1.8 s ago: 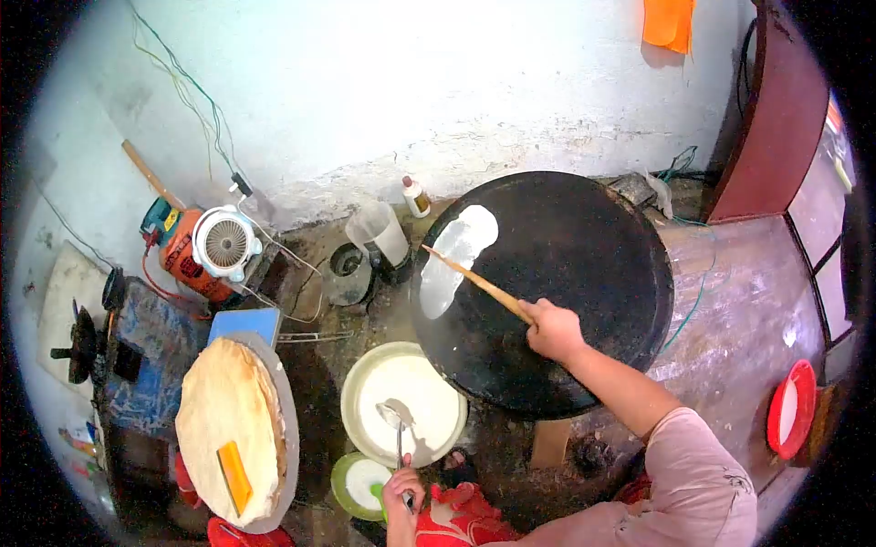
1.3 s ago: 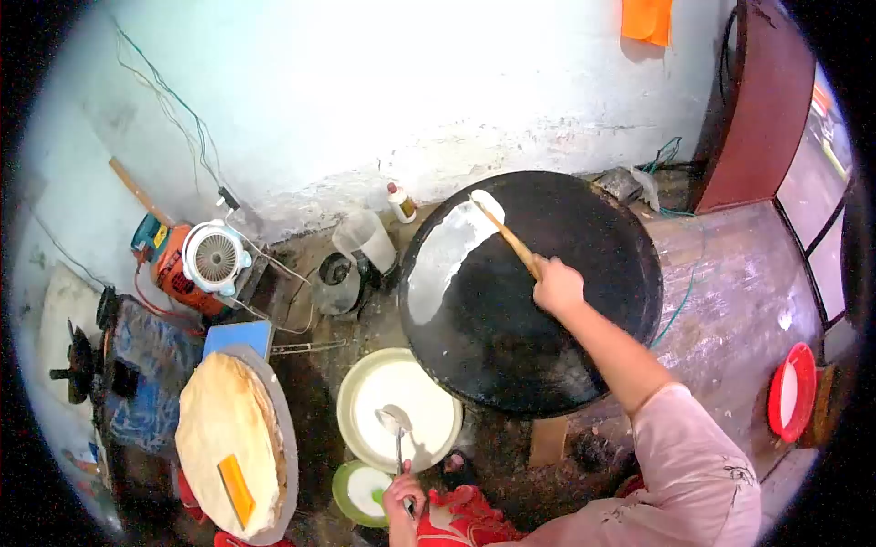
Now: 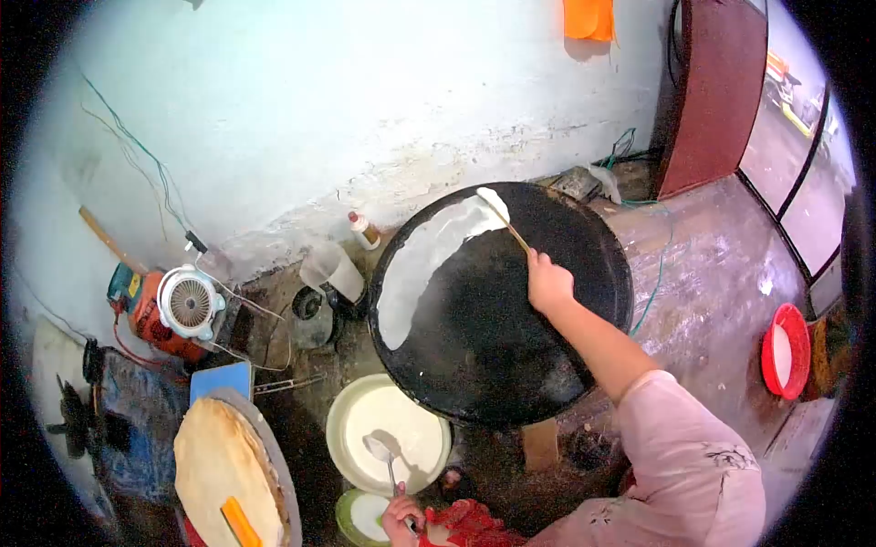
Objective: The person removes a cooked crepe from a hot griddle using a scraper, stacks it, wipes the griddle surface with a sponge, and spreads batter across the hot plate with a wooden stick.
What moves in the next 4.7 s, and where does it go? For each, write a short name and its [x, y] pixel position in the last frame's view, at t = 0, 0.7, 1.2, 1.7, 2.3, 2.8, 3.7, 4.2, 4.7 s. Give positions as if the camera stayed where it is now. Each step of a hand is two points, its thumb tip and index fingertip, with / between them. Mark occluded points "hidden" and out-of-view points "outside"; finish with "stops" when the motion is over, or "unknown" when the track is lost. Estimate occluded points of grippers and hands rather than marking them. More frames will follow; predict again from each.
wooden batter spreading stick: [515, 234] [539, 229] [589, 223] [567, 231] [533, 271] [559, 266] [501, 321] [479, 367] [505, 419]
metal ladle: [391, 472] [388, 472] [358, 485] [385, 479] [381, 486] [381, 494] [378, 496] [377, 499] [379, 515]
left hand: [391, 501]/[402, 509] [387, 501]/[396, 500] [367, 517]/[366, 520] [387, 514]/[388, 524] [389, 515]/[396, 503] [389, 520]/[399, 507] [387, 522]/[395, 512] [385, 525]/[391, 514] [385, 535]/[394, 523]
right hand: [537, 282]/[533, 254] [556, 279]/[557, 251] [609, 253]/[603, 238] [591, 255]/[583, 251] [568, 291]/[563, 284] [581, 302]/[575, 293] [537, 344]/[529, 336] [524, 376]/[515, 367] [552, 445]/[547, 429]

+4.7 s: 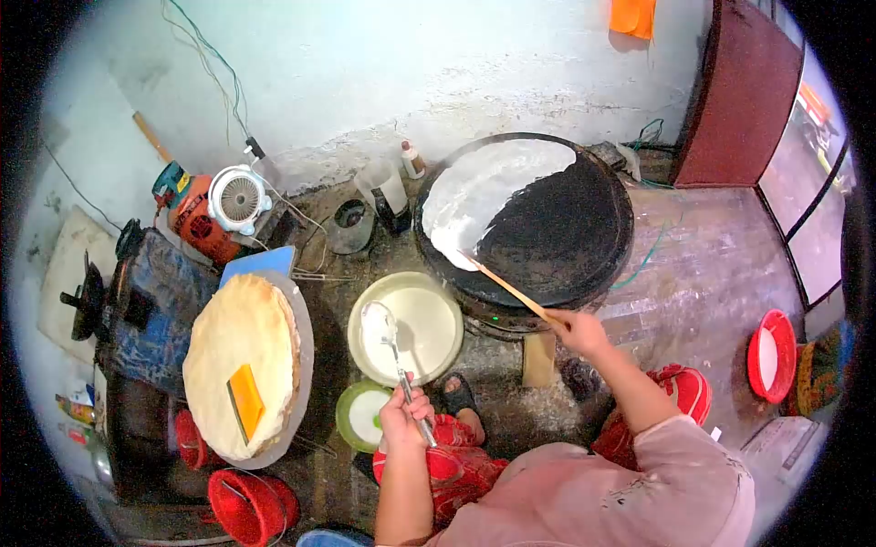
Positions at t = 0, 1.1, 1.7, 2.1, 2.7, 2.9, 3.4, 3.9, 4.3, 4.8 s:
wooden batter spreading stick: [519, 294] [484, 293] [492, 310] [538, 296] [590, 283] [587, 291] [623, 265] [635, 226] [634, 210] [622, 182]
metal ladle: [398, 362] [389, 371] [395, 372] [400, 371] [408, 368] [410, 365] [424, 350] [435, 330] [435, 322] [440, 316]
left hand: [398, 385]/[409, 373] [387, 399]/[397, 388] [391, 396]/[402, 385] [396, 395]/[410, 384] [404, 389]/[417, 379] [407, 385]/[421, 376] [419, 370]/[433, 360] [430, 351]/[443, 341] [433, 347]/[444, 337] [434, 344]/[448, 339]
right hand: [554, 324]/[552, 312] [482, 350]/[493, 312] [508, 357]/[509, 322] [548, 350]/[548, 318] [598, 326]/[599, 302] [607, 333]/[601, 311] [647, 304]/[640, 281] [654, 252]/[647, 236] [655, 229]/[646, 218] [639, 201]/[630, 189]

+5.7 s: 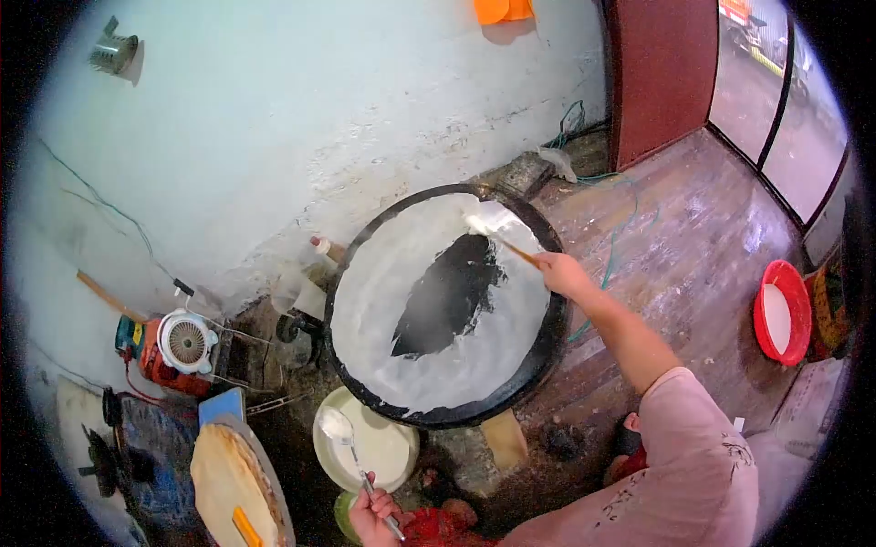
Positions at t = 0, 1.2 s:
wooden batter spreading stick: [521, 254] [476, 304]
metal ladle: [357, 461] [343, 485]
left hand: [359, 492]/[369, 496] [351, 510]/[356, 500]
right hand: [544, 261]/[539, 255] [510, 327]/[507, 319]

